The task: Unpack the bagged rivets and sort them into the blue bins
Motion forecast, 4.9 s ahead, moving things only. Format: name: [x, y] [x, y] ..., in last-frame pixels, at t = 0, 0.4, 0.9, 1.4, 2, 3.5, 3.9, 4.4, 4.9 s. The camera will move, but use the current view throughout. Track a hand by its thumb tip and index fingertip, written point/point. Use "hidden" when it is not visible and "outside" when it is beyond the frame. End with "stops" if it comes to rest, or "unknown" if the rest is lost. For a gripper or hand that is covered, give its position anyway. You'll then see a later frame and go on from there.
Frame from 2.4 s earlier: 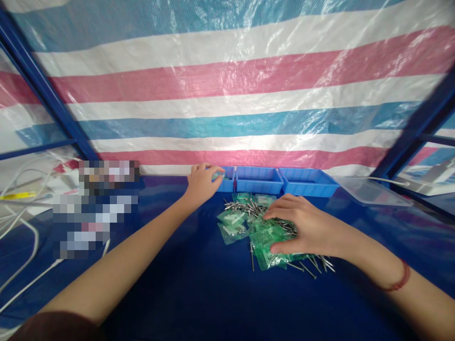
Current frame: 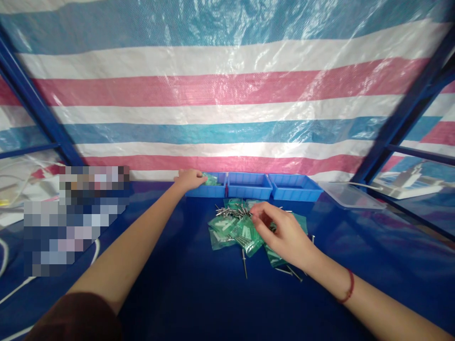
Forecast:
small green bag of rivets: [246, 235] [248, 225] [244, 214] [248, 220] [248, 212] [205, 182] stops
small green bag of rivets: hidden hidden [251, 245] [251, 245] [251, 245] [245, 223] [246, 214] [245, 213] [241, 189]
left hand: [207, 177]/[202, 172] [236, 204]/[239, 190] [247, 222]/[247, 225] [240, 208]/[252, 216] [249, 221]/[250, 222] [254, 232]/[252, 229] [248, 219]/[245, 216] [250, 217]/[248, 225] [233, 191]/[230, 184]
right hand: [254, 220]/[251, 218] [250, 234]/[244, 214] [252, 220]/[253, 205] [270, 227]/[256, 229] [256, 218]/[259, 229] [252, 220]/[251, 206] [252, 220]/[255, 222] [266, 212]/[255, 206] [262, 201]/[259, 201]

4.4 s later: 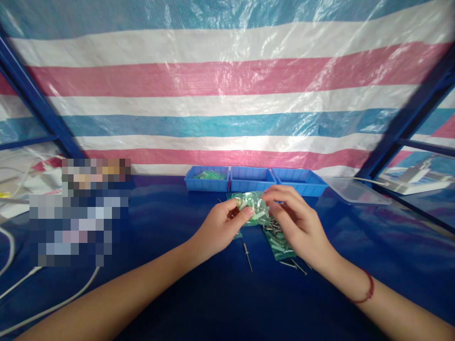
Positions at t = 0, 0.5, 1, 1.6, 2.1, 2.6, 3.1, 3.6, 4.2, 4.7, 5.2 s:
small green bag of rivets: [252, 207] [246, 183] [211, 173] [212, 175] [212, 175] [212, 175] [212, 175] hidden hidden hidden hidden
small green bag of rivets: hidden hidden [267, 202] [273, 206] [260, 204] [258, 203] [256, 197] [208, 174] stops
small green bag of rivets: hidden [231, 219] [231, 219] [231, 219] [231, 219] [231, 219] [231, 219] [231, 219] [231, 219] [226, 215] [248, 213]
left hand: [256, 210]/[253, 218] [237, 184]/[234, 177] [205, 174]/[207, 172] [248, 201]/[254, 199] [253, 206]/[254, 209] [260, 199]/[259, 210] [258, 200]/[255, 198] [204, 168]/[201, 168] [241, 211]/[231, 207] [232, 217]/[231, 194] [241, 209]/[246, 204]
right hand: [273, 205]/[261, 200] [268, 195]/[264, 194] [276, 193]/[277, 201] [271, 212]/[264, 200] [258, 214]/[260, 212] [275, 211]/[267, 201] [263, 205]/[268, 211] [273, 195]/[270, 191] [269, 232]/[264, 218] [254, 230]/[250, 228] [249, 224]/[252, 203]

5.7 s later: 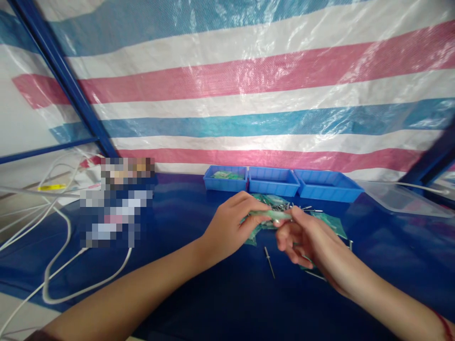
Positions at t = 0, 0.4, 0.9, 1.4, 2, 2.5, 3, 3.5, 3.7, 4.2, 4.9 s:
small green bag of rivets: [274, 216] [276, 223] [250, 174] [237, 175] [227, 175] [227, 175] [227, 175] [227, 175] [227, 175] [227, 175] hidden
small green bag of rivets: [272, 219] [272, 219] [272, 219] [272, 219] [272, 219] [267, 213] [271, 213] [279, 218] [280, 212] [286, 218] [221, 174]
left hand: [269, 216]/[272, 215] [283, 242]/[282, 206] [244, 177]/[247, 182] unknown
right hand: [285, 209]/[277, 228] [284, 214]/[283, 216] [297, 208]/[295, 196] [299, 199]/[297, 195] [286, 211]/[275, 202] [287, 215]/[274, 212] [278, 220]/[274, 212] [300, 226]/[290, 230] [308, 221]/[290, 222] [287, 200]/[277, 204] [217, 172]/[218, 173]

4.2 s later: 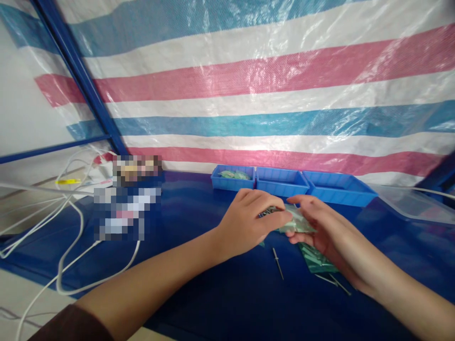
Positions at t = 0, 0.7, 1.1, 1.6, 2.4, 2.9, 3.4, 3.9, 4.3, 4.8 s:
small green bag of rivets: [296, 221] [228, 174] [232, 175] [232, 175] [232, 175] [232, 175] hidden hidden hidden hidden
small green bag of rivets: hidden [254, 202] [254, 202] [263, 207] [268, 206] [284, 200] [233, 173] stops
small green bag of rivets: [254, 234] [254, 234] [254, 234] [254, 234] [254, 234] [254, 234] [254, 234] [254, 234] [250, 228] [281, 209]
loose silver rivet: hidden hidden hidden hidden hidden hidden [216, 219] [219, 218] [222, 217] [251, 215]
left hand: [284, 219]/[290, 222] [256, 232]/[246, 214] [250, 228]/[242, 223] [254, 206]/[255, 206] [268, 209]/[267, 205] [266, 223]/[276, 202] [268, 237]/[261, 214] [254, 223]/[253, 206] [216, 218]/[221, 216] [251, 218]/[253, 212]
right hand: [300, 202]/[288, 206] [225, 172]/[225, 173] [222, 171]/[224, 170] [273, 218]/[273, 204] [299, 215]/[293, 204] [292, 200]/[293, 199] [239, 169]/[237, 169] [250, 185]/[246, 185] [249, 237]/[246, 229] [290, 200]/[289, 211]

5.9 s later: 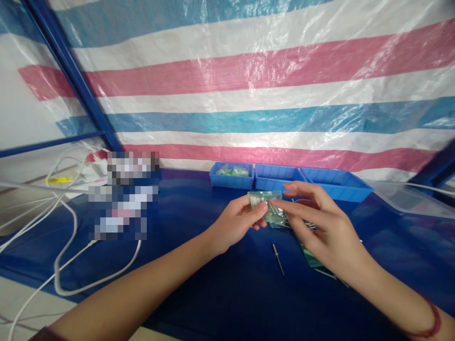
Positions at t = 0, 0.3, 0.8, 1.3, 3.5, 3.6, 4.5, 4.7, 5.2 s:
small green bag of rivets: [266, 207] [263, 207] [234, 170] [232, 172] hidden hidden hidden hidden hidden
small green bag of rivets: [260, 198] [260, 198] [260, 198] [261, 198] [237, 171] stops
small green bag of rivets: hidden hidden [278, 220] [278, 220] [278, 220] [278, 220] [275, 218] [281, 215] [278, 199]
left hand: [274, 205]/[270, 212] [268, 205]/[266, 208] [255, 212]/[261, 211] [248, 206]/[251, 196] [232, 166]/[228, 167] [233, 169]/[231, 170] [273, 226]/[279, 208] [273, 226]/[279, 205] [278, 204]/[275, 206]
right hand: [293, 213]/[271, 205] [276, 208]/[269, 205] [241, 163]/[240, 166] [267, 198]/[259, 196] [319, 182]/[311, 178] [314, 186]/[305, 186] [280, 223]/[279, 227] [283, 217]/[280, 220] [283, 210]/[284, 204]

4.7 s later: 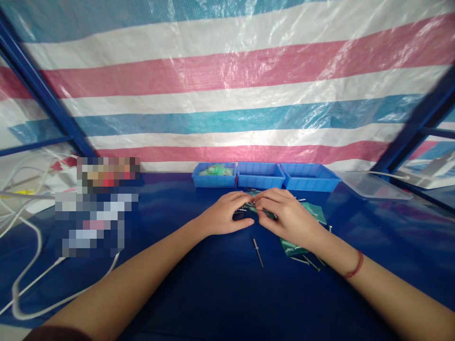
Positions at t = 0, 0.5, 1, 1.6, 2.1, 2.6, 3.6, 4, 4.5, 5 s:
small green bag of rivets: [259, 210] [255, 196] [265, 192] [265, 206] [259, 192] [219, 170] stops
small green bag of rivets: [255, 195] [255, 195] [255, 195] [255, 195] [255, 195] [255, 195] [266, 195] [268, 203] [267, 199] [263, 193]
left hand: [252, 222]/[258, 201] [254, 200]/[253, 202] [260, 189]/[266, 209] [249, 204]/[264, 199] [251, 189]/[247, 177] [216, 166]/[215, 166] [263, 194]/[262, 193] [263, 188]/[264, 213] [262, 198]/[267, 197] [260, 192]/[258, 187]
right hand: [260, 213]/[258, 215] [258, 205]/[259, 200] [278, 200]/[269, 202] [266, 189]/[265, 196] [269, 190]/[274, 179] [296, 179]/[295, 179] [268, 199]/[270, 195] [282, 204]/[267, 206] [276, 185]/[267, 194] [272, 190]/[272, 181]

